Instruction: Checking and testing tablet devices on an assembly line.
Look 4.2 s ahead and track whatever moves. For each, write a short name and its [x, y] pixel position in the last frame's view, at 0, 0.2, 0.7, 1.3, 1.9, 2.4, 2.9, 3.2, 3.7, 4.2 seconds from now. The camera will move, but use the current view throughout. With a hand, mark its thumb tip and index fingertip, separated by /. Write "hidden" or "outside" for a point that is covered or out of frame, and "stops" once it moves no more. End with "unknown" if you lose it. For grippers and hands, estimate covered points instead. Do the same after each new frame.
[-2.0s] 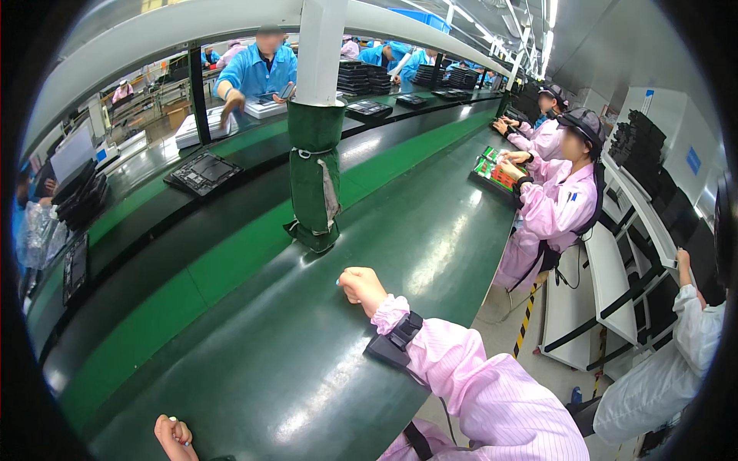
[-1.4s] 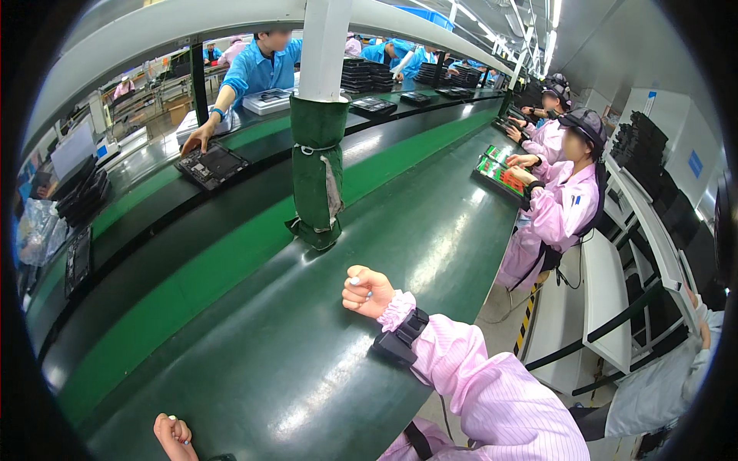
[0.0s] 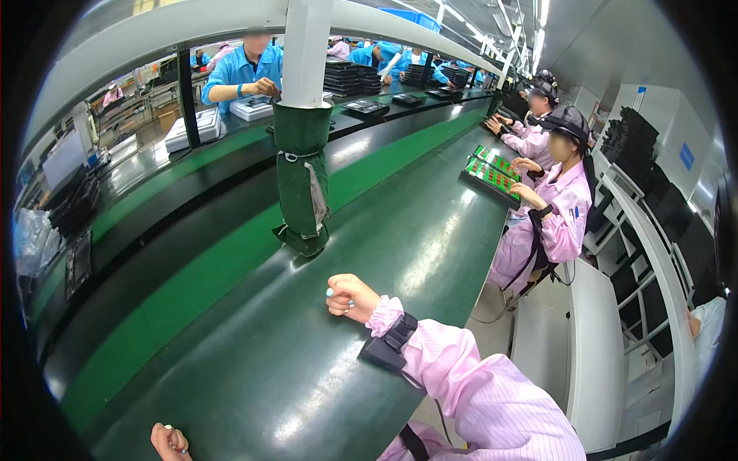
right hand: [328, 292]/[345, 293] [325, 296]/[345, 296] [321, 300]/[339, 302] [315, 296]/[331, 303] stops

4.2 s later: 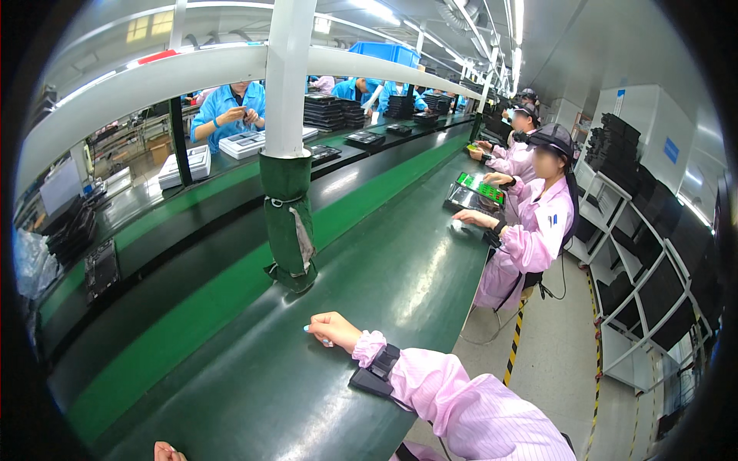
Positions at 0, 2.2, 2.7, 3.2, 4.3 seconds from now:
black tablet with protective film: [474, 202] [474, 202] [474, 202] [474, 202] [406, 262]
black tablet with protective film: [480, 186] [480, 186] [480, 186] [480, 186] [443, 229]
black foam tray: hidden hidden hidden [437, 224] [422, 245]
left hand: [162, 445]/[170, 450] [163, 447]/[170, 450] [162, 446]/[170, 450] [162, 444]/[170, 447] [406, 323]/[391, 318]

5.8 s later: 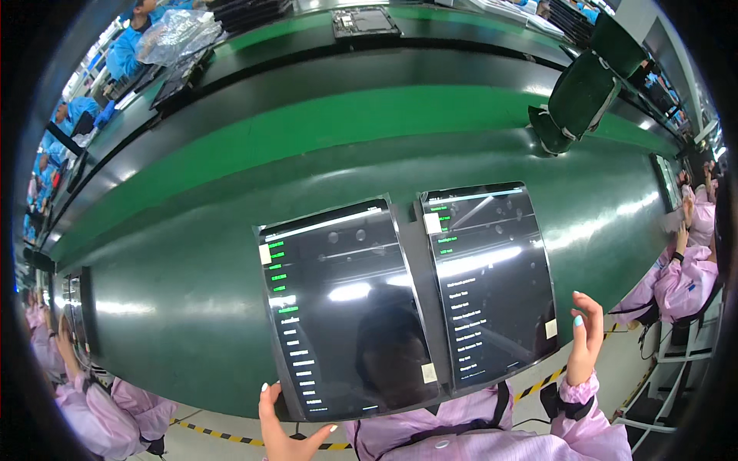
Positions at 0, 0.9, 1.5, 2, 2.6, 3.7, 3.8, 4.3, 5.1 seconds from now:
black tablet with protective film: [492, 284] [487, 270] stops
black foam tray: [426, 300] [429, 288] [428, 281] stops
left hand: [330, 426]/[265, 385] [316, 428]/[262, 383] [291, 399]/[250, 340] [274, 368]/[243, 312] [285, 337]/[259, 288] [290, 364]/[268, 320] [289, 364]/[268, 321] [298, 371]/[296, 355] [310, 390]/[288, 345]
right hand: [580, 320]/[580, 302] [541, 373]/[575, 293] [544, 361]/[578, 288] [587, 286]/[592, 248] [563, 235]/[559, 208] [550, 295]/[556, 264] [549, 296]/[556, 263] [549, 295]/[551, 282] [562, 289]/[567, 244]

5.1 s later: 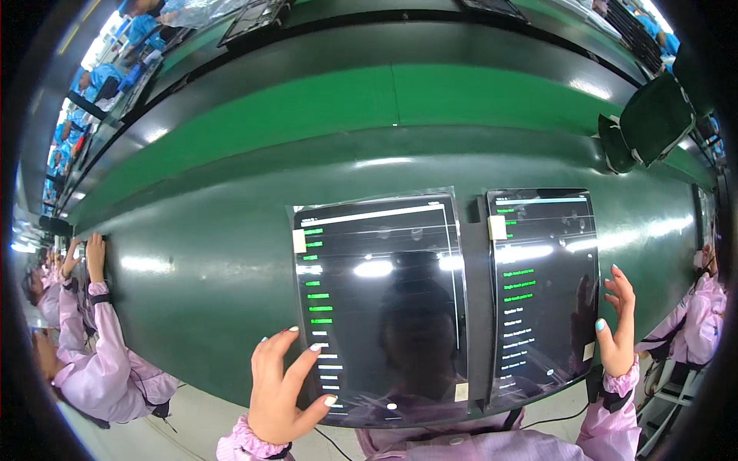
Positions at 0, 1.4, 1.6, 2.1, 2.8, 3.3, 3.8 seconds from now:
left hand: [331, 398]/[313, 352] [337, 381]/[317, 329] [336, 378]/[319, 328] [329, 362]/[298, 308] [328, 350]/[307, 300] [354, 371]/[360, 344] [352, 367]/[362, 344]
right hand: [602, 323]/[617, 277] [598, 346]/[608, 311] [590, 343]/[598, 309] [574, 348]/[577, 312] [608, 308]/[615, 273] [604, 314]/[607, 287] [609, 313]/[609, 296]

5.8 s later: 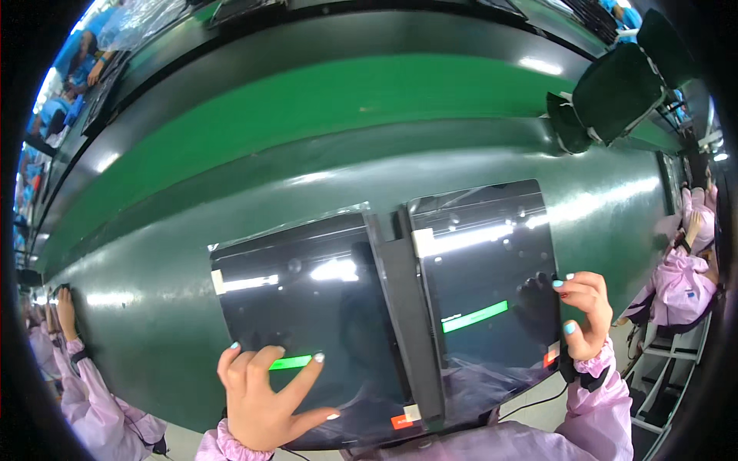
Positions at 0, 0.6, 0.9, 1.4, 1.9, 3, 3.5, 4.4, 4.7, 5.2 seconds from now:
left hand: [337, 412]/[313, 370] [333, 403]/[313, 368] [329, 405]/[309, 369] [317, 399]/[298, 363] [266, 407]/[235, 370] [280, 437]/[259, 406] [276, 434]/[253, 402] [288, 437]/[256, 403] [323, 443]/[260, 412] [337, 427]/[271, 403]
right hand: [564, 324]/[565, 300] [559, 317]/[558, 300] [565, 314]/[559, 297] [563, 313]/[558, 301] [565, 314]/[563, 300] [563, 326]/[558, 304] [561, 336]/[557, 307] [558, 340]/[562, 314] [529, 380]/[537, 369] [529, 370]/[549, 353]

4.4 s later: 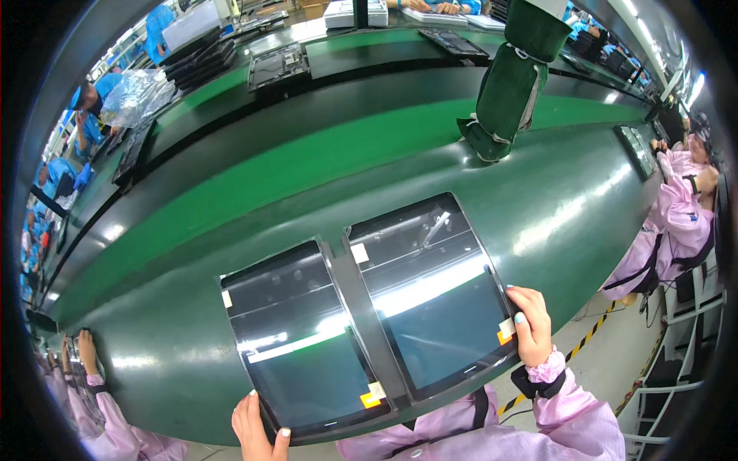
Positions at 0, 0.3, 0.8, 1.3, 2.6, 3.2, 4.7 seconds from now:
left hand: [282, 429]/[255, 396] [318, 443]/[258, 406] [327, 424]/[267, 395] [318, 427]/[271, 406] [305, 428]/[267, 406] [269, 418]/[244, 385] [284, 417]/[259, 380]
right hand: [517, 320]/[513, 296] [496, 360]/[496, 346] [491, 350]/[500, 328] [465, 364]/[459, 357] [448, 390]/[445, 373] [554, 285]/[552, 270] [511, 322]/[515, 285]

